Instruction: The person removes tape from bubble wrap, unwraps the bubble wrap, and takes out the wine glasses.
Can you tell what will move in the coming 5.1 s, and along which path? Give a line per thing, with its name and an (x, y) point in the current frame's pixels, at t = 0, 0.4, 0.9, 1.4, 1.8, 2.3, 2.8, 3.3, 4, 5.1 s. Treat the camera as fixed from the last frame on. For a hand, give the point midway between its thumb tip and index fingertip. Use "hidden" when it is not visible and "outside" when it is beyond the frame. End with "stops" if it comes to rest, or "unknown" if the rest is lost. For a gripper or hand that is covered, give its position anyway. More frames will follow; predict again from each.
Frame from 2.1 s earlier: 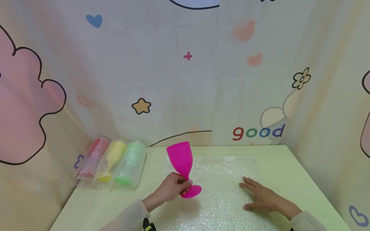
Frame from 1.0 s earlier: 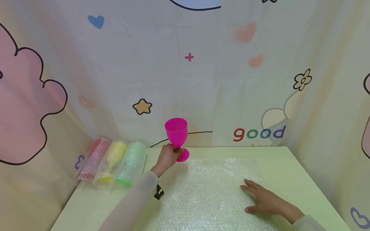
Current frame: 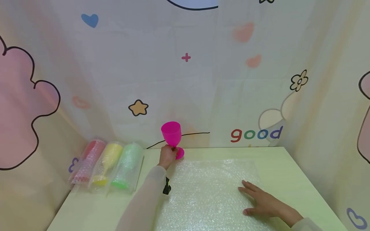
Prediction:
green plastic wine glass: (127, 166) (127, 166) (127, 166) (127, 166) (127, 166) (127, 166) (127, 166) (129, 166) (134, 165) (137, 168)
clear bubble wrap sheet: (128, 167) (128, 167) (128, 167) (128, 167) (128, 167) (128, 167) (128, 167) (130, 168) (135, 167) (139, 170)
left hand: (180, 148) (180, 151) (182, 151) (181, 151) (183, 157) (175, 160) (147, 155) (133, 159) (137, 160) (138, 162)

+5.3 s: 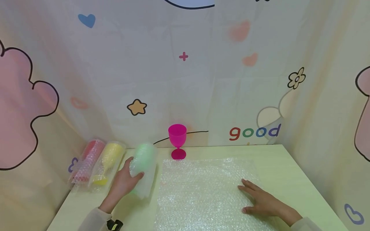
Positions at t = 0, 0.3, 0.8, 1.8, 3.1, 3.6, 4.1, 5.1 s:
green plastic wine glass: (142, 167) (153, 169) (177, 176) (206, 187) (213, 191) stops
clear bubble wrap sheet: (143, 171) (155, 172) (177, 180) (208, 190) (215, 195) stops
left hand: (142, 162) (153, 162) (174, 169) (200, 178) (210, 184) (213, 189) stops
right hand: (238, 192) (238, 192) (238, 192) (238, 192) (217, 180) (213, 181) (213, 182) (214, 187)

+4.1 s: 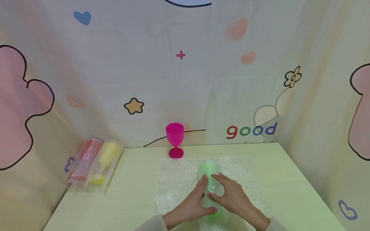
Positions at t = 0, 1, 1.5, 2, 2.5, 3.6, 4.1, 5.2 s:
right hand: (210, 180) (212, 185) (213, 187) (213, 189) (211, 188) (214, 185) stops

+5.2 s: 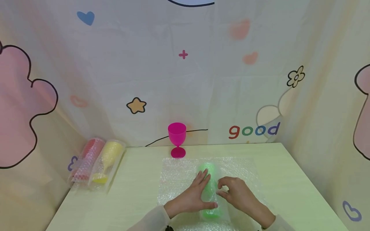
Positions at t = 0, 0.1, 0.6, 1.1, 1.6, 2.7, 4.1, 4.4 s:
right hand: (217, 186) (218, 187) (218, 182) (219, 172) (228, 169) (224, 171) (231, 183) (228, 182)

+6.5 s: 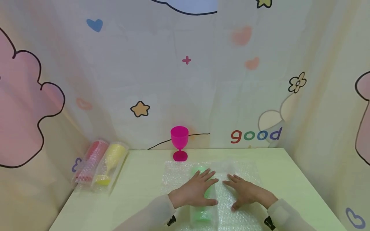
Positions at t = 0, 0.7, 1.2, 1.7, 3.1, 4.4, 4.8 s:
green plastic wine glass: (202, 193) (198, 193) (191, 193) (188, 192) (176, 191) (162, 191) (163, 192)
clear bubble wrap sheet: (217, 196) (215, 196) (212, 195) (209, 195) (203, 195) (195, 196) (195, 195)
left hand: (217, 184) (211, 183) (199, 180) (195, 175) (179, 177) (158, 180) (160, 188)

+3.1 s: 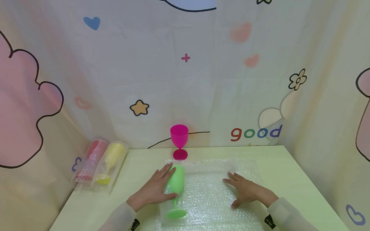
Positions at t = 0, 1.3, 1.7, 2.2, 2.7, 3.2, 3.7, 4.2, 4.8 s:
green plastic wine glass: (176, 190) (163, 190) (163, 191) (164, 190) (164, 188) (158, 171) (155, 159) (156, 147) (157, 136)
clear bubble wrap sheet: (204, 194) (195, 194) stops
left hand: (179, 176) (158, 179) (160, 186) (167, 200) (168, 198) (165, 184) (163, 169) (165, 159) (165, 148)

